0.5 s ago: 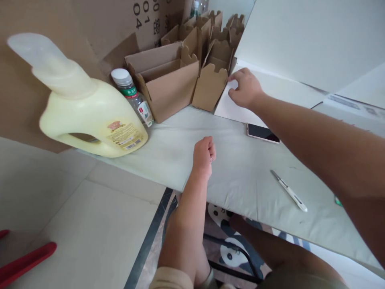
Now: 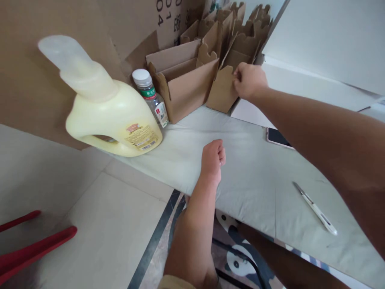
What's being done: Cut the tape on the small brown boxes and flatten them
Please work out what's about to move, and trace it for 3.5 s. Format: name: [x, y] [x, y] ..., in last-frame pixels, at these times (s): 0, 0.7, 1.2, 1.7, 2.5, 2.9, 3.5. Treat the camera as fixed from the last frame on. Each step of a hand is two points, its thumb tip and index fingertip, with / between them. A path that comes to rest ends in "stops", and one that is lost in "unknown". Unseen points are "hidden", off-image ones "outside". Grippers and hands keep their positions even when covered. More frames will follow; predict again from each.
small brown cardboard box: [230, 79] [252, 126] [344, 187] [340, 181] [322, 178] [316, 177] [308, 181]
left hand: [223, 145]/[213, 153] [192, 142]/[195, 149] [288, 163]/[289, 159] [279, 152]/[280, 161] [272, 148]/[268, 141] [267, 149]/[267, 141] [265, 150]/[264, 144]
right hand: [236, 83]/[232, 79] [297, 149]/[296, 154] [378, 203]/[384, 193] outside/[356, 203] [354, 211]/[367, 207] [335, 207]/[379, 196] [334, 213]/[356, 200]

